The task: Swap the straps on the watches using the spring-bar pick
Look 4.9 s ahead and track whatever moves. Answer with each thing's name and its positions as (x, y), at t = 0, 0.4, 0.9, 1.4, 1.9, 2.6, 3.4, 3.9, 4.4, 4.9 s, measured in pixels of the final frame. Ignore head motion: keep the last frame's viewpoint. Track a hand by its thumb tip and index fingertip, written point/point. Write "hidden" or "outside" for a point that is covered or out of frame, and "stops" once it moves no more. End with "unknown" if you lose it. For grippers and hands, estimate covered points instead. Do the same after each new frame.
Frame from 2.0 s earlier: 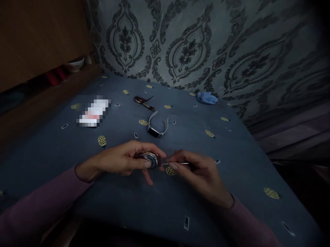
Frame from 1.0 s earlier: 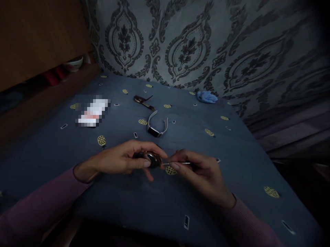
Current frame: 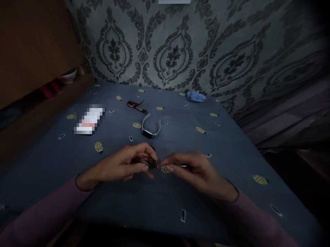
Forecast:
thin metal spring-bar pick: (174, 165) (174, 166) (173, 165) (168, 165) (167, 165) (166, 165) (166, 165) (163, 166) (166, 165) (165, 165)
right hand: (164, 166)/(159, 168) (164, 166)/(157, 167) (163, 166)/(156, 167) (159, 166)/(154, 166) (159, 166)/(153, 167) (158, 167)/(152, 167) (157, 166)/(152, 167) (159, 167)/(149, 167) (158, 165)/(151, 166) (158, 165)/(152, 166)

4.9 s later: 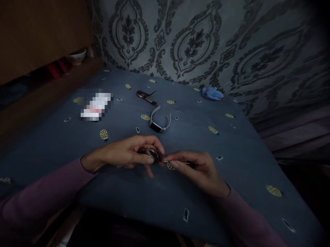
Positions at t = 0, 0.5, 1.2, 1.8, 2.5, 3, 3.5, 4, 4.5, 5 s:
thin metal spring-bar pick: (177, 162) (176, 162) (168, 165) (163, 162) (159, 159) (161, 156) (160, 158) stops
left hand: (157, 162)/(163, 156) (157, 163)/(162, 157) (156, 165)/(162, 160) (155, 161)/(159, 158) (156, 159)/(152, 160) (154, 157)/(148, 158) (156, 160)/(151, 160) (154, 159)/(152, 160) (153, 160)/(148, 163) (152, 157)/(149, 160)
right hand: (168, 161)/(161, 161) (168, 163)/(160, 160) (169, 165)/(159, 164) (165, 162)/(166, 172) (162, 161)/(161, 170) (161, 159)/(161, 167) (160, 159)/(158, 169) (161, 160)/(159, 169) (161, 161)/(161, 171) (161, 161)/(159, 169)

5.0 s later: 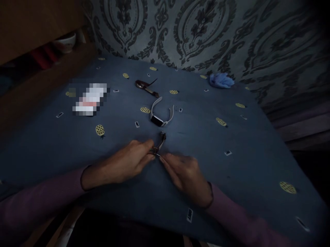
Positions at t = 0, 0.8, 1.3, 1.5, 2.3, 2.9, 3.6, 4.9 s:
right hand: (162, 158)/(160, 167) (159, 153)/(161, 167) (160, 156)/(152, 160) (160, 156)/(150, 157) (161, 157)/(155, 164) (163, 155)/(161, 165) stops

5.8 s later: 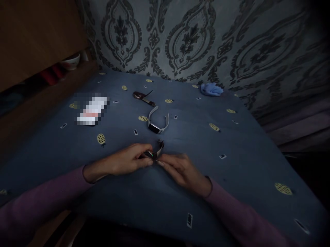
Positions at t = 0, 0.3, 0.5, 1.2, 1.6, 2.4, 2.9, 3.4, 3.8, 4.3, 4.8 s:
round watch with brown leather strap: (150, 155) (149, 155) (149, 155) (149, 156) (162, 143) (168, 131) (167, 134) (166, 135) (168, 135) stops
thin metal spring-bar pick: (157, 161) (157, 161) (157, 162) (157, 162) (169, 150) (178, 141) (176, 142) (177, 143) (178, 145) stops
left hand: (156, 162)/(152, 162) (156, 162)/(153, 163) (156, 162)/(153, 162) (155, 164)/(154, 163) (170, 154)/(166, 153) (180, 143)/(171, 142) (177, 144)/(171, 143) (176, 145)/(172, 144) (176, 145)/(175, 145) stops
right hand: (159, 163)/(153, 166) (158, 163)/(154, 168) (158, 163)/(155, 169) (158, 163)/(152, 167) (169, 151)/(171, 164) (179, 141)/(166, 145) (177, 143)/(171, 152) (179, 144)/(166, 148) (180, 145)/(168, 150) stops

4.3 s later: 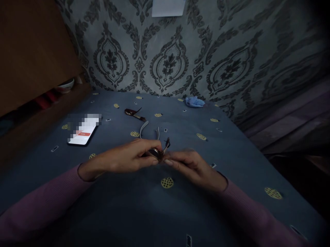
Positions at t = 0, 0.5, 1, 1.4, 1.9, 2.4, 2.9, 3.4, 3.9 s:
round watch with brown leather strap: (155, 153) (155, 154) (156, 155) (155, 153) (154, 153) (154, 152) (153, 150) (153, 150) (151, 148)
thin metal spring-bar pick: (164, 161) (164, 162) (164, 161) (162, 160) (161, 159) (162, 159) (163, 156) stops
left hand: (160, 162)/(159, 163) (160, 163)/(159, 164) (159, 161)/(159, 164) (156, 159)/(157, 162) (157, 160)/(157, 161) (161, 161)/(160, 160) (163, 158)/(161, 156) (163, 159)/(159, 158) (159, 155)/(158, 154)
right hand: (165, 161)/(156, 166) (165, 162)/(157, 169) (164, 162)/(160, 170) (163, 160)/(157, 166) (163, 160)/(160, 168) (163, 160)/(158, 167) (164, 157)/(159, 163) (164, 157)/(159, 164) (162, 155)/(158, 161)

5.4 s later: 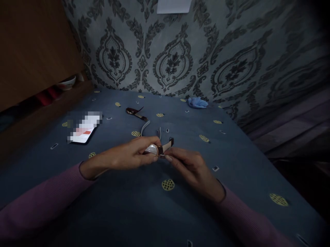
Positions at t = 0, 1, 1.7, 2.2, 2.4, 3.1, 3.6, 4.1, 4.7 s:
round watch with brown leather strap: (152, 150) (154, 153) (152, 150) (152, 153) (149, 155) (149, 157) (150, 158) stops
thin metal spring-bar pick: (163, 156) (160, 157) (160, 156) (159, 158) (158, 160) (157, 160) (159, 162) (158, 163) (156, 164)
left hand: (160, 158)/(161, 157) (155, 159)/(158, 158) (157, 158)/(158, 152) (155, 160)/(155, 154) (157, 162)/(154, 156) (156, 163)/(153, 158) (155, 163)/(152, 159) (154, 165)/(152, 160) (152, 164)/(151, 160)
right hand: (166, 156)/(162, 164) (164, 158)/(161, 167) (166, 157)/(164, 168) (165, 160)/(162, 169) (161, 160)/(161, 170) (159, 160)/(159, 168) (159, 162)/(157, 170) stops

